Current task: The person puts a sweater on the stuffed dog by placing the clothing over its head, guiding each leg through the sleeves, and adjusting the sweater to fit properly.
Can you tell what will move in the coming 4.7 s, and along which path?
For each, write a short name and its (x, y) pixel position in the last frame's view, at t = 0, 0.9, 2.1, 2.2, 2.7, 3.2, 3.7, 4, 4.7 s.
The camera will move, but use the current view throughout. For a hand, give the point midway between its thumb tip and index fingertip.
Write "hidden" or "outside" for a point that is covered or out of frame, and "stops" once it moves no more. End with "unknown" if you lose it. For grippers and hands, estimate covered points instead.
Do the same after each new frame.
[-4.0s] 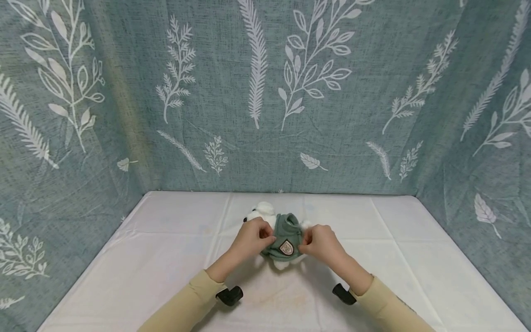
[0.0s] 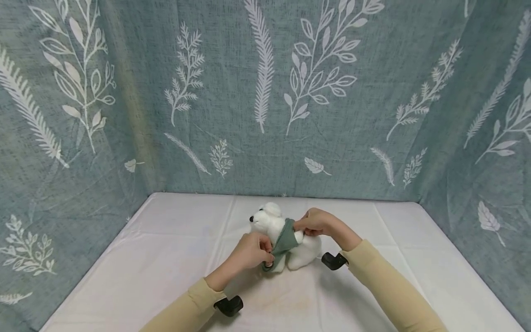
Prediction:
left hand: (261, 255) (255, 248) (278, 242) (277, 242) (271, 233) (271, 223) (257, 220) (263, 227) (259, 233)

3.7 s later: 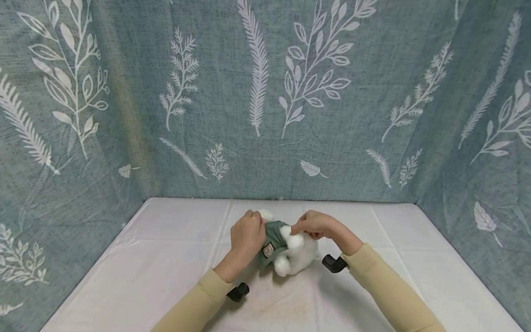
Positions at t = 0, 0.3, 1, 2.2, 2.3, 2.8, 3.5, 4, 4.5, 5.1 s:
green dog sweater: (274, 243) (275, 243) (275, 243) (273, 242) (274, 240) (281, 229) (290, 227) (294, 236) (302, 240) (299, 239)
left hand: (253, 224) (260, 231) (256, 237) (257, 254) (261, 251) (263, 237) (265, 223) (271, 222) (283, 236) (266, 226)
right hand: (284, 231) (284, 230) (285, 230) (273, 222) (274, 224) (286, 226) (293, 238) (291, 251) (300, 259) (303, 239)

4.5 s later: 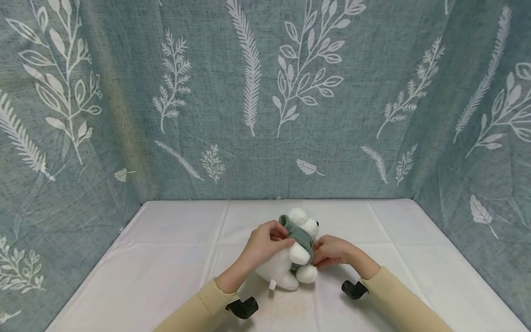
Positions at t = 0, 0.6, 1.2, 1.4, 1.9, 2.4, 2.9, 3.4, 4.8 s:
white stuffed dog: (287, 252) (287, 251) (282, 252) (283, 253) (289, 256) (290, 257) (291, 258) (292, 260) (287, 264)
green dog sweater: (299, 239) (295, 237) (284, 235) (280, 235) (283, 243) (286, 243) (291, 241) (289, 244) (283, 246)
left hand: (279, 235) (263, 226) (263, 234) (261, 238) (263, 248) (268, 235) (270, 233) (270, 233) (267, 229)
right hand: (297, 257) (299, 238) (282, 242) (277, 238) (278, 228) (288, 234) (299, 229) (297, 231) (293, 242)

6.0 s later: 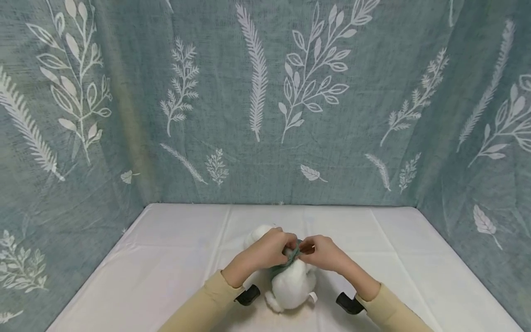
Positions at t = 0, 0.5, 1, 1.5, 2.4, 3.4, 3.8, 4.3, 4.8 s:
green dog sweater: (290, 256) (293, 256) (291, 253) (292, 254) (288, 257) (293, 261) (283, 263) (280, 263) (278, 260)
left hand: (281, 252) (279, 251) (276, 247) (275, 249) (274, 247) (277, 252) (274, 248) (274, 245) (260, 242)
right hand: (287, 251) (289, 253) (294, 258) (291, 256) (292, 265) (287, 264) (288, 268) (289, 264) (293, 238)

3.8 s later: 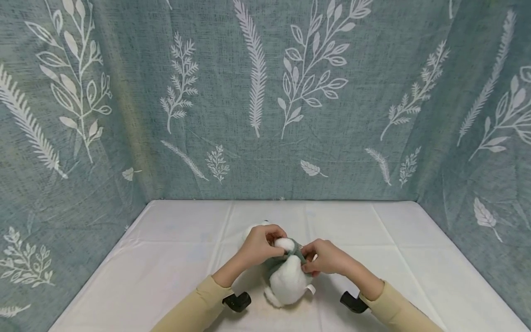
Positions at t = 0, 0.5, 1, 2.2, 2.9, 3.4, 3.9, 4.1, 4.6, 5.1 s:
white stuffed dog: (285, 265) (283, 264) (284, 264) (285, 245) (288, 218) (288, 222) (282, 234) stops
green dog sweater: (284, 257) (280, 258) (278, 255) (291, 244) (288, 232) (287, 236) (283, 248) stops
left hand: (275, 243) (275, 240) (261, 237) (267, 233) (268, 226) (266, 229) (260, 237) (260, 238) (259, 242) (244, 212)
right hand: (288, 262) (289, 259) (294, 233) (289, 233) (288, 224) (290, 231) (287, 244) (287, 245) (289, 243) (288, 219)

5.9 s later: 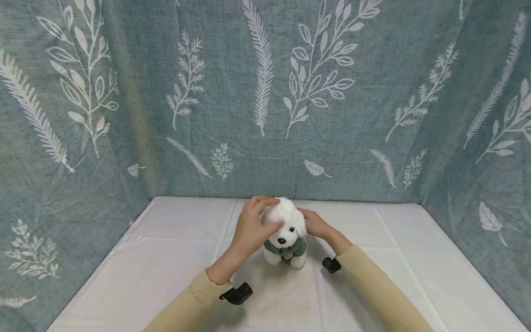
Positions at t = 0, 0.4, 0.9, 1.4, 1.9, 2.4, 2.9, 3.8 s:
left hand: (271, 210) (264, 205) (259, 198) (279, 202) (275, 207) stops
right hand: (279, 209) (291, 220) (297, 232) (292, 231) (305, 239) (295, 249) (289, 251) (297, 227)

